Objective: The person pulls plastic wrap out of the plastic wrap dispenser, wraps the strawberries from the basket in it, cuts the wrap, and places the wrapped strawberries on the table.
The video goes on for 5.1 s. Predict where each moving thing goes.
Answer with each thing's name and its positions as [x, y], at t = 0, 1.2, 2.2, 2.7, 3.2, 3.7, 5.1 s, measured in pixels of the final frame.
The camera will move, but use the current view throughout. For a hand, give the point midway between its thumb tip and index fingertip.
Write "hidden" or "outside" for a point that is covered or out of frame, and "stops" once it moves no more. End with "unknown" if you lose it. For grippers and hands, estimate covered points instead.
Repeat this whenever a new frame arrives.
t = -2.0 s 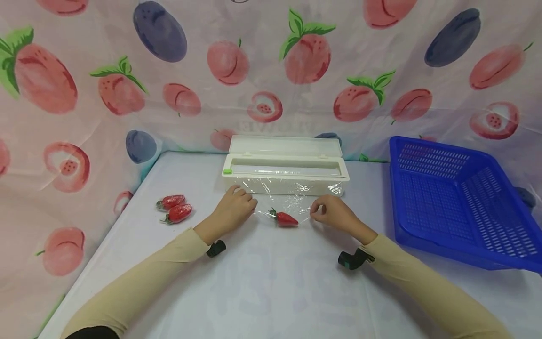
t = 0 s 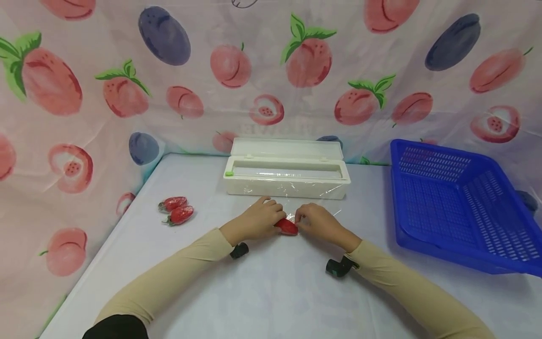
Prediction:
red strawberry with green stem: [286, 227] [292, 214] [291, 206] [296, 198] [293, 190] [293, 193] [295, 194]
clear plastic wrap sheet: [292, 208] [289, 195] [290, 193] [296, 193] [298, 189] [294, 190] [301, 190]
left hand: [283, 225] [289, 209] [289, 204] [291, 194] [289, 186] [287, 189] [291, 194]
right hand: [298, 224] [297, 213] [302, 208] [302, 201] [306, 196] [301, 195] [323, 197]

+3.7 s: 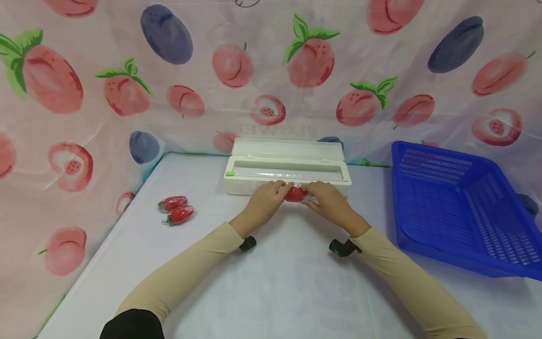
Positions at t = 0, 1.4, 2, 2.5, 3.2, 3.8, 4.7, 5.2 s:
clear plastic wrap sheet: [295, 191] [302, 191] [294, 191] [291, 192] [289, 196] [307, 198] stops
left hand: [288, 189] [292, 194] [287, 193] [274, 199] [269, 207] [233, 174] [240, 178] [239, 177]
right hand: [302, 196] [324, 198] [303, 197] [301, 197] [302, 200] [260, 177] [235, 182] [235, 174]

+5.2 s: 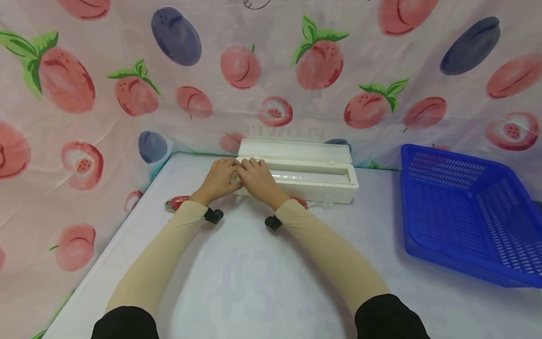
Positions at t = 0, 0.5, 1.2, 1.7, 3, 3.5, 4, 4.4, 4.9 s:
red strawberry with green stem: [299, 202] [299, 202] [299, 202] [299, 202] [299, 202] [296, 203] [297, 209] [298, 222] [298, 231]
clear plastic wrap sheet: [313, 201] [313, 201] [313, 201] [313, 201] [313, 201] [294, 196] [296, 200] [296, 213] [297, 221]
left hand: [246, 178] [246, 180] [246, 179] [246, 180] [248, 177] [284, 195] [289, 210] [287, 223] [292, 230]
right hand: [242, 175] [256, 174] [293, 176] [319, 179] [337, 180] [303, 204] [303, 207] [305, 223] [304, 232]

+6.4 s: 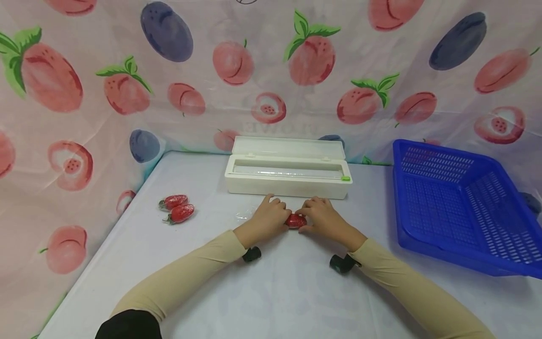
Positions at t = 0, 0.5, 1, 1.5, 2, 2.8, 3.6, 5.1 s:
red strawberry with green stem: [295, 221] [293, 217] [296, 217] [296, 218] [294, 217] [296, 214] [296, 207] [295, 209]
left hand: [289, 221] [289, 217] [289, 217] [289, 217] [286, 219] [284, 217] [293, 226] [283, 208]
right hand: [298, 222] [301, 218] [306, 218] [306, 219] [307, 220] [304, 218] [301, 218] [303, 211]

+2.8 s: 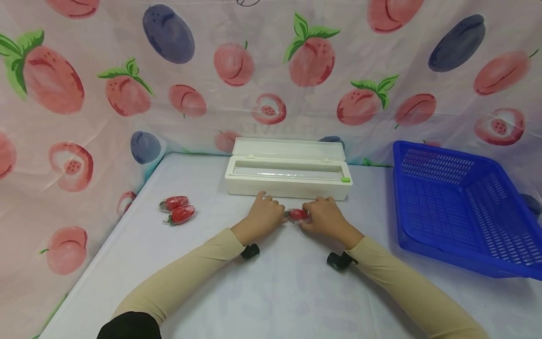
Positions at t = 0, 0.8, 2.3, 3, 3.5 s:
red strawberry with green stem: [296, 215] [296, 209] [295, 210] [284, 205] [255, 208]
clear plastic wrap sheet: [296, 215] [294, 209] [295, 210] [284, 205] [255, 208]
left hand: [284, 218] [293, 227] [284, 210] [275, 206] [251, 211]
right hand: [304, 220] [301, 219] [303, 212] [297, 209] [264, 210]

